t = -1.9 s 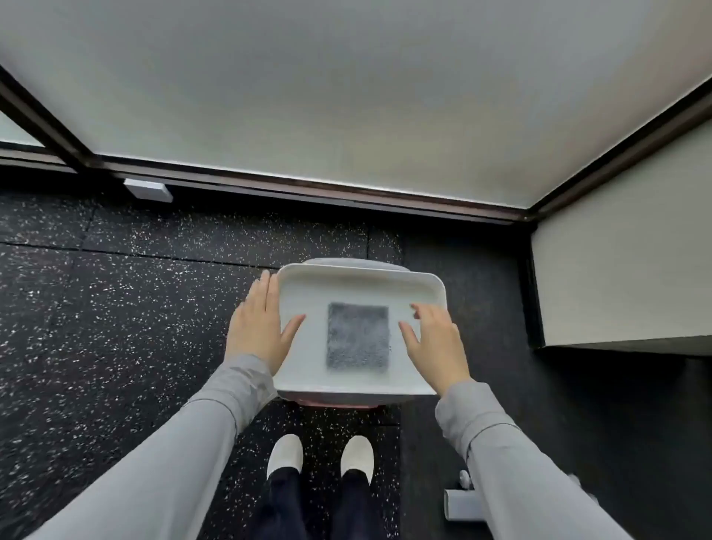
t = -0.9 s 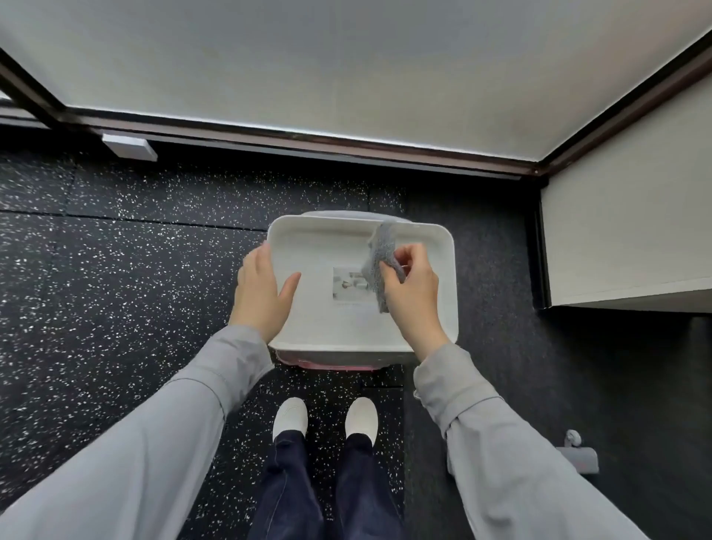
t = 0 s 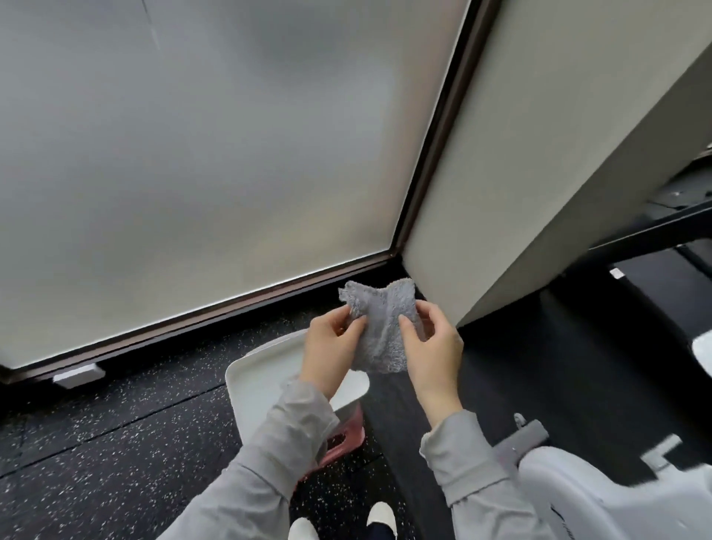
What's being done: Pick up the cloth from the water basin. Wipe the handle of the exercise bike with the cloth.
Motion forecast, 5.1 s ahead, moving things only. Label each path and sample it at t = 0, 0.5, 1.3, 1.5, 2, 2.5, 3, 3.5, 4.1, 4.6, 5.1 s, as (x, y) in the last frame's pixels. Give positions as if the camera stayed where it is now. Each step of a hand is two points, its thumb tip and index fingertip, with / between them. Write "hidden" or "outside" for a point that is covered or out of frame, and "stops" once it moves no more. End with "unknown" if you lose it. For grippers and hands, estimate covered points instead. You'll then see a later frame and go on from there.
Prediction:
gray fluffy cloth: (380, 324) (569, 381) outside outside outside outside outside outside outside outside outside
left hand: (365, 318)/(371, 325) (565, 375)/(587, 394) outside outside outside outside outside outside outside outside outside
right hand: (402, 315)/(407, 303) (528, 392)/(559, 359) outside outside outside outside outside outside outside outside outside

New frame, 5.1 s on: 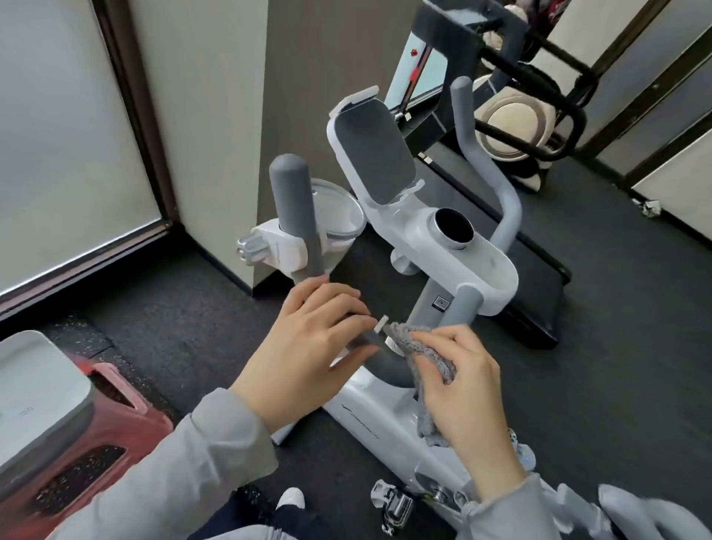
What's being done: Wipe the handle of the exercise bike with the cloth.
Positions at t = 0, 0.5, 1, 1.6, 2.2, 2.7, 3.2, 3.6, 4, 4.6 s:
gray fluffy cloth: (426, 362) (481, 320) (470, 352) (473, 340) (445, 366) (353, 383) (296, 324) (304, 375) (423, 368) (360, 308)
left hand: (373, 346)/(370, 328) (392, 357)/(382, 338) (399, 358)/(383, 337) (400, 358)/(385, 337) (387, 364)/(379, 332) (347, 334)/(355, 303) (306, 287)/(326, 276) (310, 302)/(322, 278) (324, 319)/(327, 282) (325, 316)/(322, 285)
right hand: (420, 354)/(407, 332) (478, 308)/(474, 286) (471, 339)/(483, 323) (479, 333)/(498, 315) (424, 373)/(462, 343) (357, 390)/(389, 362) (291, 329)/(314, 303) (303, 379)/(310, 338) (434, 370)/(438, 329) (352, 297)/(331, 270)

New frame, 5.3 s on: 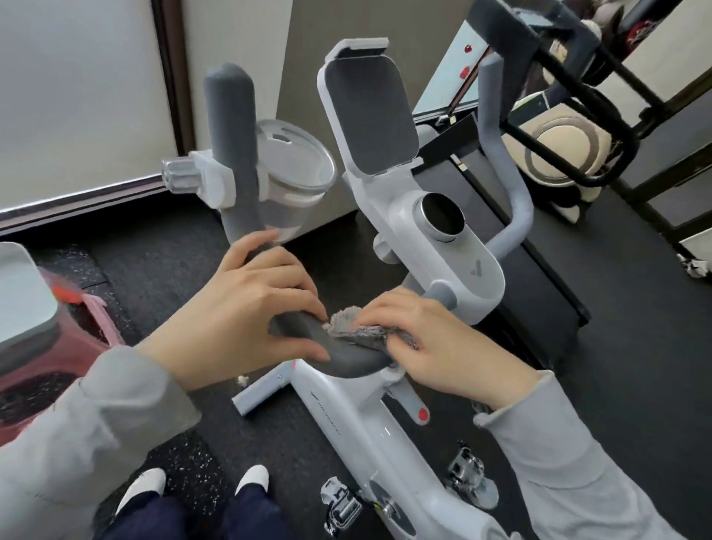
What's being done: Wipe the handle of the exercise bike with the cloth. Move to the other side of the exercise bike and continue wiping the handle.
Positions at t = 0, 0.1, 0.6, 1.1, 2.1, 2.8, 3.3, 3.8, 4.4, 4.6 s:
gray fluffy cloth: (365, 330) (378, 316) (412, 290) (392, 430) outside outside outside outside outside outside
left hand: (336, 354)/(326, 327) (339, 354)/(329, 328) (342, 353)/(326, 323) (271, 475)/(297, 395) outside outside outside outside outside outside
right hand: (393, 333)/(351, 323) (411, 315)/(374, 307) (445, 305)/(411, 289) (403, 448)/(399, 396) outside unknown

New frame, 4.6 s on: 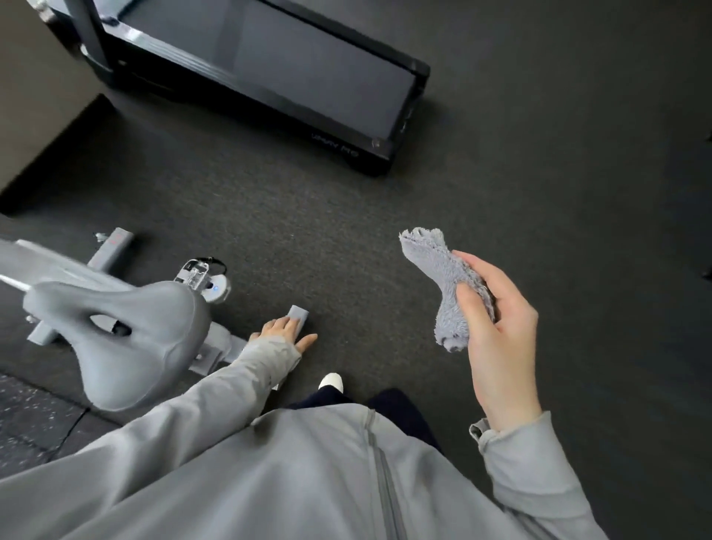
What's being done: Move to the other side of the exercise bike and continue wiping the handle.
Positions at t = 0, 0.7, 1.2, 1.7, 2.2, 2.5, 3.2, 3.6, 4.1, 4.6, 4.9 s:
gray fluffy cloth: (447, 284) (402, 44) outside outside outside outside outside outside outside outside outside
left hand: (314, 334)/(296, 317) (318, 219)/(291, 224) (235, 173)/(215, 190) (145, 163)/(132, 189) outside outside outside outside outside outside outside
right hand: (460, 287)/(450, 257) (407, 46)/(389, 23) outside outside outside outside outside outside outside outside outside

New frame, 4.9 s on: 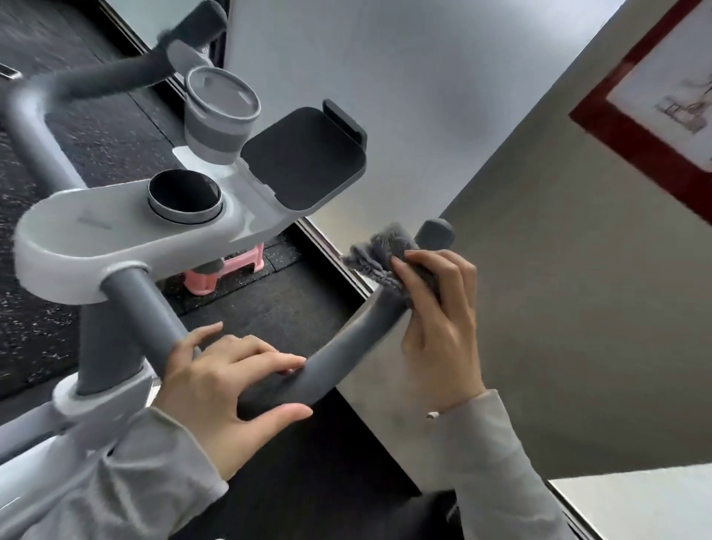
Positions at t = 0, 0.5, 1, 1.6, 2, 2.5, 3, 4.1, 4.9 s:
gray fluffy cloth: (388, 261) (439, 211) (460, 245) (443, 245) (411, 287) (393, 335) (338, 387) (134, 359) (104, 478)
left hand: (324, 410)/(310, 376) (416, 291)/(418, 234) (407, 306)/(432, 238) (402, 312)/(433, 246) (390, 314)/(417, 262) (362, 389)/(391, 309) (264, 443)/(305, 373) (113, 308)/(155, 296) (117, 323)/(154, 305)
right hand: (420, 278)/(400, 257) (462, 216)/(434, 191) (456, 256)/(468, 223) (442, 246)/(446, 223) (409, 288)/(404, 255) (390, 348)/(393, 294) (327, 415)/(338, 346) (96, 352)/(190, 329) outside/(148, 440)

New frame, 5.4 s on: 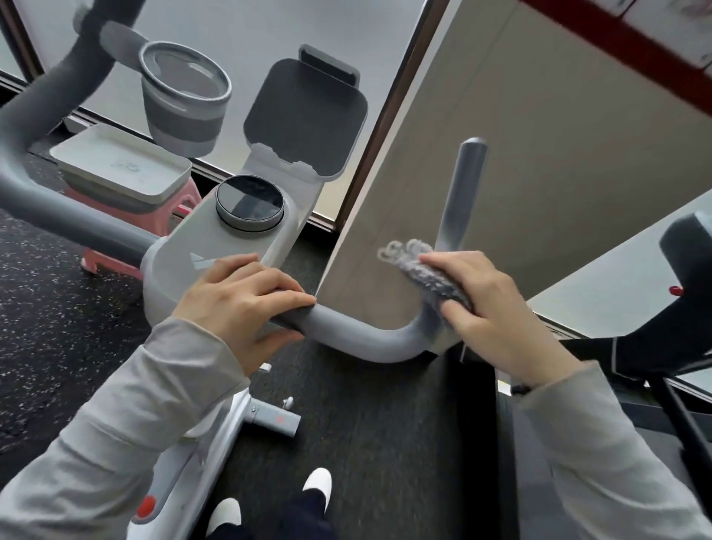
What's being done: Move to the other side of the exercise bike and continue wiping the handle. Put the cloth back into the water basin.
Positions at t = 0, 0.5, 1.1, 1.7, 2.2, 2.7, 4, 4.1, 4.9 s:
gray fluffy cloth: (428, 281) (384, 319) (380, 320) (318, 291) (399, 322) (468, 445) hidden hidden hidden
left hand: (304, 329)/(308, 307) (295, 334)/(308, 307) (288, 341)/(297, 303) (267, 327)/(270, 294) (310, 380)/(306, 346) (307, 535)/(274, 489) outside unknown
right hand: (445, 299)/(419, 256) (370, 312)/(358, 310) (376, 309)/(361, 309) (317, 286)/(302, 282) (406, 321)/(394, 292) (473, 449)/(459, 422) unknown

